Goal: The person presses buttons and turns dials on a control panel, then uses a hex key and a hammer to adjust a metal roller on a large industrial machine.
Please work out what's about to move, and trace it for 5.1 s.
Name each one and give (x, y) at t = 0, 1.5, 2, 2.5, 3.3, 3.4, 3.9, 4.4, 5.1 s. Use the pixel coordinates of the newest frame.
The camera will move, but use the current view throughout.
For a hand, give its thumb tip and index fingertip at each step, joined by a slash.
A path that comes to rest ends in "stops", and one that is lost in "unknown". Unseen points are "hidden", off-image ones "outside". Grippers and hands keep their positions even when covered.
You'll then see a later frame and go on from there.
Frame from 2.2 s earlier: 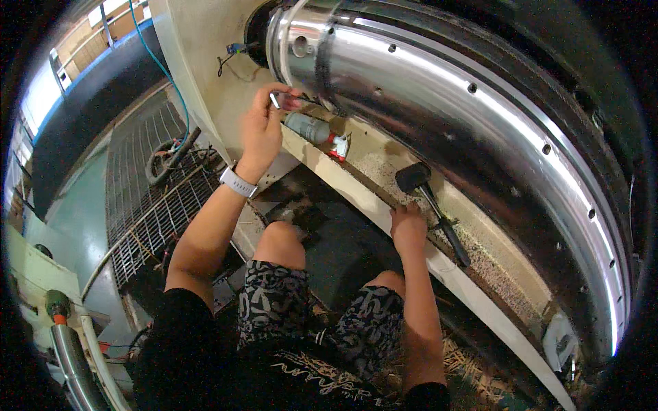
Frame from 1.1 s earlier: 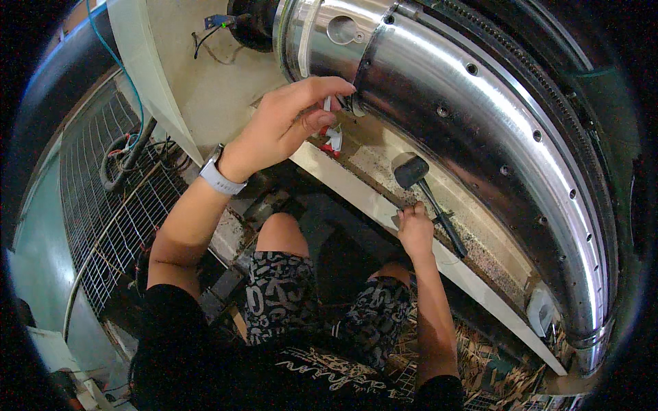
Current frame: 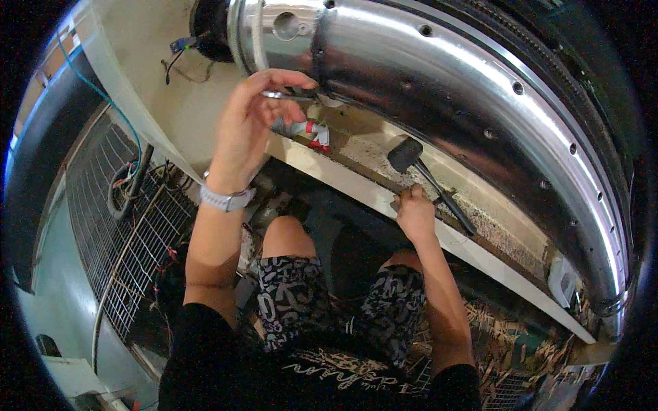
silver L-shaped hex key: (287, 97) hidden hidden (232, 83) (210, 105) (231, 104) (203, 74) (240, 74) (242, 45)
steel roller collar with white band: (283, 37) (283, 37) (283, 37) (283, 37) (283, 37) (283, 37) (283, 37) (283, 37) (271, 21)
right hand: (397, 199)/(404, 198) (411, 377)/(420, 369) outside outside/(393, 410) (436, 280)/(434, 272) (457, 261)/(459, 253) (455, 246)/(468, 237) (472, 253)/(478, 242) outside

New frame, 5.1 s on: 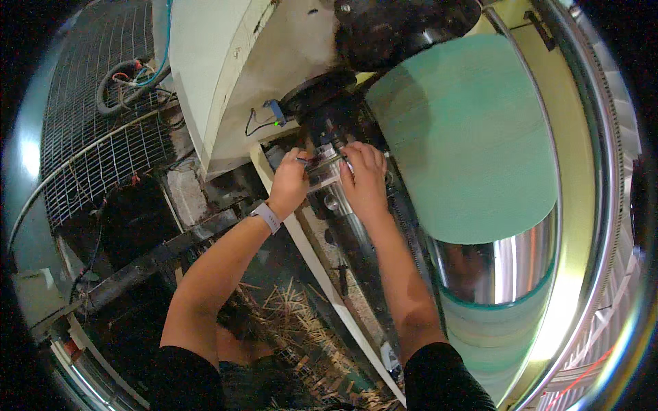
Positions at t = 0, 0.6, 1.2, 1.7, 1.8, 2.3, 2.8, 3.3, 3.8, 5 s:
silver L-shaped hex key: (306, 161) (307, 151) (336, 302) (344, 357) (369, 369) (377, 406) outside hidden hidden outside
steel roller collar with white band: (331, 180) (332, 181) (382, 288) (394, 341) (416, 343) (418, 360) (418, 360) hidden hidden hidden
left hand: (301, 175)/(310, 161) (307, 166)/(311, 154) (364, 287)/(366, 278) (374, 364)/(376, 357) (369, 374)/(371, 366) (382, 409)/(374, 398) outside outside outside outside
right hand: (344, 166)/(348, 152) (342, 163)/(349, 160) (395, 285)/(401, 285) (412, 351)/(415, 348) (402, 361)/(404, 358) outside/(384, 410) outside outside outside outside

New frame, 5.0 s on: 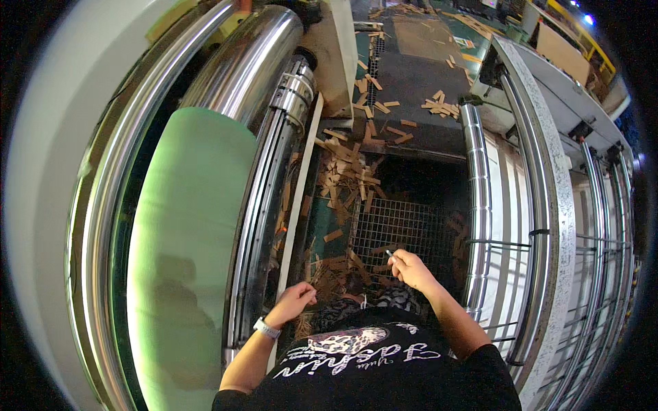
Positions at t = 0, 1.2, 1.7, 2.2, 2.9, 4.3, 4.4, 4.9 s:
silver L-shaped hex key: (392, 258) (384, 153) hidden hidden hidden (390, 158) stops
left hand: (317, 291)/(316, 294) (347, 185)/(341, 188) (197, 137)/(181, 125) (213, 133)/(181, 125) (203, 133)/(180, 128) (202, 129)/(182, 126) (202, 127)/(182, 123) (200, 130)/(181, 120)
right hand: (396, 260)/(394, 266) (379, 147)/(379, 150) (346, 175)/(341, 176) (378, 158)/(373, 156) (386, 158)/(375, 157) (393, 157)/(391, 158) stops

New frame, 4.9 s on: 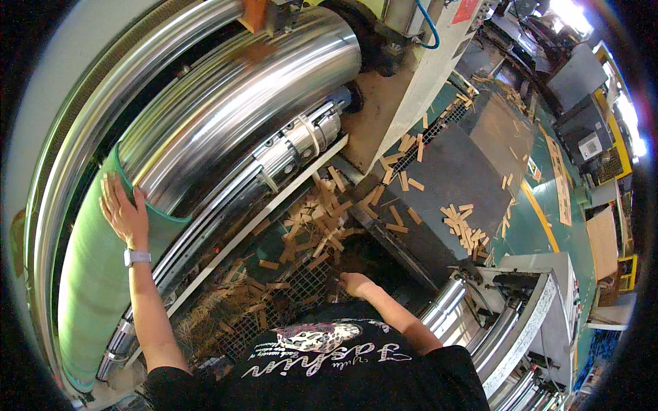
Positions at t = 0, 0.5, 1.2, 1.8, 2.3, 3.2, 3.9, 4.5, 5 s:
silver L-shaped hex key: (338, 279) (332, 275) (324, 268) (295, 230) (282, 210) (285, 189) (304, 174) (288, 191) (284, 192)
left hand: (132, 186)/(114, 171) (136, 183)/(117, 169) (130, 185)/(115, 169) (140, 197)/(118, 180) (254, 242)/(248, 231) (255, 219)/(245, 216) (260, 203)/(256, 203) (251, 219)/(246, 217) (253, 218)/(245, 217)
right hand: (340, 282)/(343, 278) (336, 285)/(335, 276) (324, 275)/(324, 271) (295, 233)/(296, 233) (283, 207)/(282, 208) (286, 179)/(283, 180) (304, 166)/(302, 164) (291, 181)/(288, 183) (286, 182)/(284, 184)

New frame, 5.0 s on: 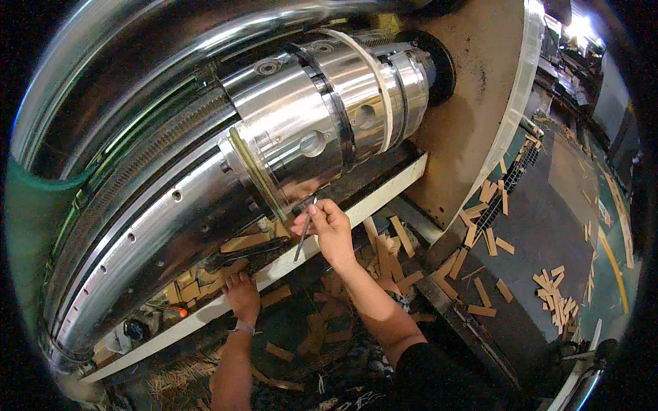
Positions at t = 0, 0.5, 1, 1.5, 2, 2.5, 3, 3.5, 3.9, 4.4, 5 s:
silver L-shaped hex key: (305, 229) (295, 229) (294, 224) (300, 216) (314, 221) (336, 197) (350, 189) (362, 170) (365, 181) (355, 167) (357, 170)
right hand: (312, 207)/(307, 212) (312, 196)/(303, 207) (317, 194)/(290, 216) (311, 207)/(287, 232) (323, 221)/(328, 248) (348, 193)/(357, 196) (347, 186)/(358, 187) (333, 180)/(344, 189) (332, 172)/(340, 180) (331, 181)/(339, 182) (333, 182)/(338, 178)

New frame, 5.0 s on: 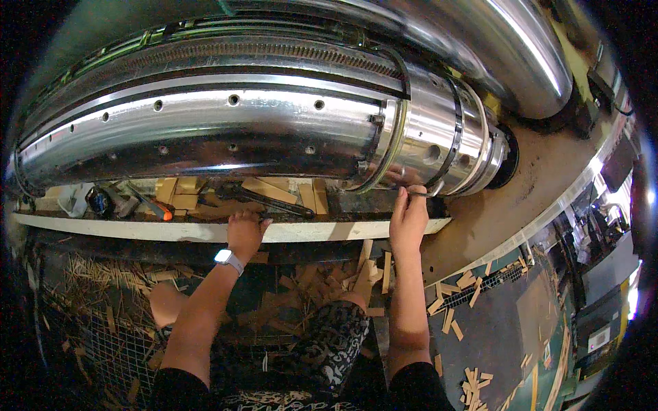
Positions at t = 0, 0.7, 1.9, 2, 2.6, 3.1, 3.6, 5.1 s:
silver L-shaped hex key: (426, 194) (420, 201) (360, 214) (360, 213) (370, 218) (414, 207) (392, 221) (368, 211)
right hand: (402, 191)/(407, 191) (407, 195)/(409, 191) (370, 205)/(361, 208) (371, 204)/(362, 206) (373, 213)/(365, 216) (407, 217)/(404, 218) (394, 217)/(390, 213) (385, 203)/(367, 208)

